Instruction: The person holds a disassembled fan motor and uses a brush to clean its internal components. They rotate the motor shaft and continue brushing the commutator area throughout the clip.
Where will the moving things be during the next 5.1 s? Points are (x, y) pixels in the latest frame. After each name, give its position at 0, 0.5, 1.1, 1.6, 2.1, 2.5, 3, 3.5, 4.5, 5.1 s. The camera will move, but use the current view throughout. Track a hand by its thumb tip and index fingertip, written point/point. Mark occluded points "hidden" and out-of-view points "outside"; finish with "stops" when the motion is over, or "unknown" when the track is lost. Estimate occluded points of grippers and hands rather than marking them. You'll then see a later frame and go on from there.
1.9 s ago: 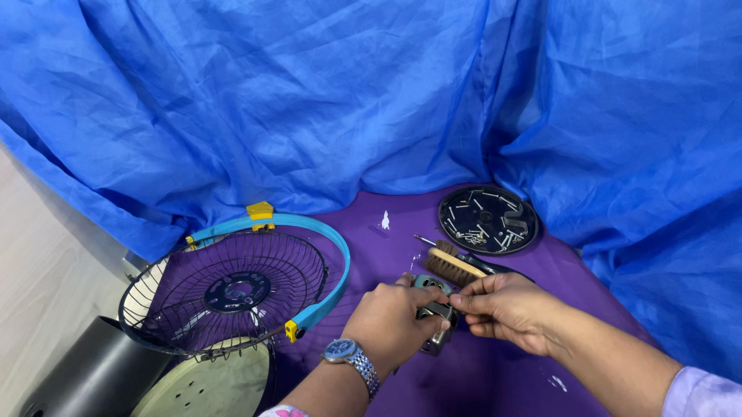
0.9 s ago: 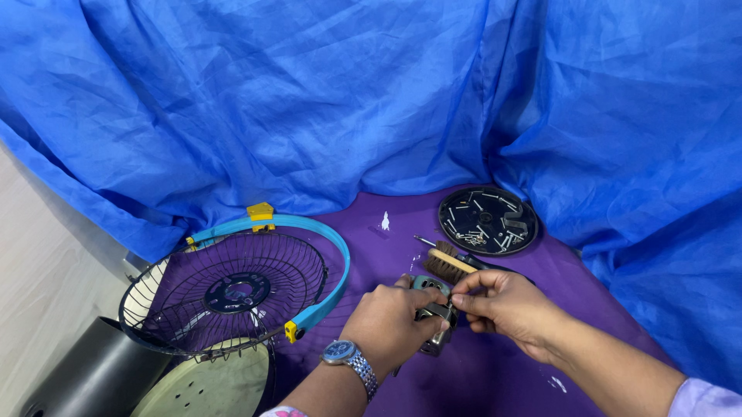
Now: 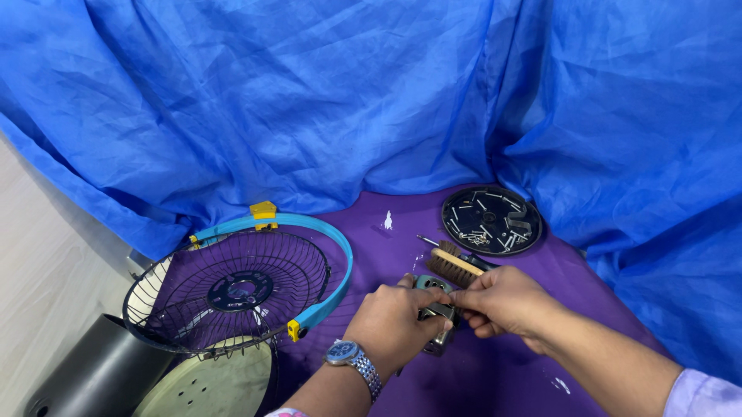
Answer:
right hand: (453, 295)/(463, 308) (456, 298)/(463, 309) (462, 304)/(466, 310) (463, 306)/(467, 308) (485, 345)/(487, 331) (468, 293)/(467, 284) (454, 299)/(452, 290) (455, 301)/(464, 309) (456, 305)/(463, 302) (457, 300)/(457, 304)

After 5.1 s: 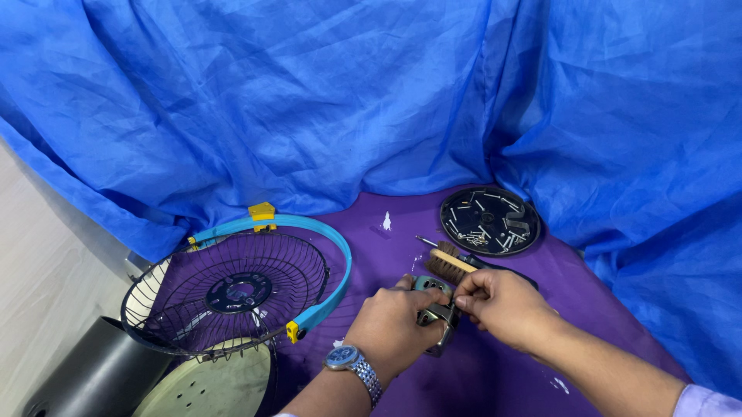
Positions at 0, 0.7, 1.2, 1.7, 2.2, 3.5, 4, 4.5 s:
right hand: (456, 302)/(457, 305) (454, 306)/(457, 304) (454, 308)/(456, 304) (454, 298)/(458, 305) (456, 298)/(462, 303) (458, 305)/(456, 305) (450, 303)/(464, 298) (463, 288)/(465, 294)

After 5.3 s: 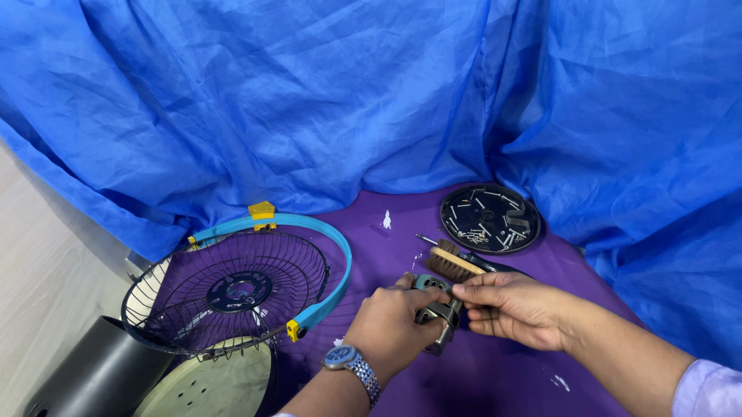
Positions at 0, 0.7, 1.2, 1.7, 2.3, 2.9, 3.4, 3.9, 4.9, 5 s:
left hand: (438, 329)/(445, 295) (436, 331)/(443, 298) (441, 326)/(447, 297) (440, 326)/(444, 298) (437, 328)/(445, 296) (440, 328)/(447, 294) (438, 328)/(445, 298) (438, 326)/(444, 295) (440, 325)/(423, 269) (439, 329)/(424, 280)

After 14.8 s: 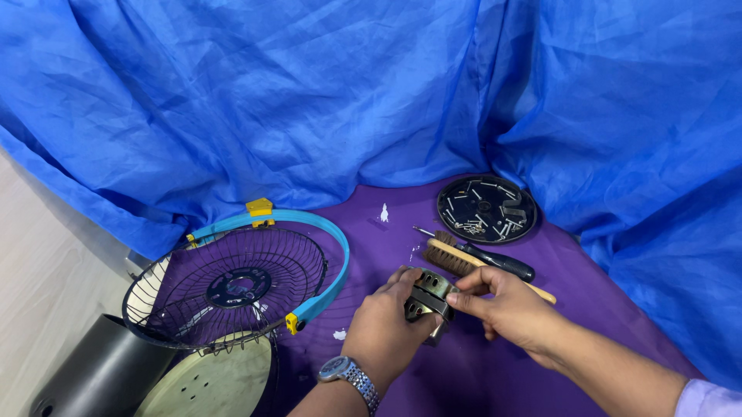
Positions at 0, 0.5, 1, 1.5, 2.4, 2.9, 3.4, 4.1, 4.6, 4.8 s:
left hand: (437, 320)/(415, 274) (440, 319)/(416, 272) (440, 317)/(419, 270) (440, 315)/(419, 269) (440, 313)/(421, 270) (439, 318)/(420, 272) (446, 308)/(361, 275) (444, 336)/(416, 258) (430, 344)/(406, 277) (425, 349)/(395, 279)
right hand: (444, 294)/(452, 297) (444, 294)/(456, 296) (447, 294)/(456, 298) (447, 296)/(457, 297) (447, 293)/(456, 296) (450, 283)/(458, 298) (455, 310)/(446, 297) (455, 315)/(459, 304) (445, 329)/(447, 300) (439, 323)/(444, 297)

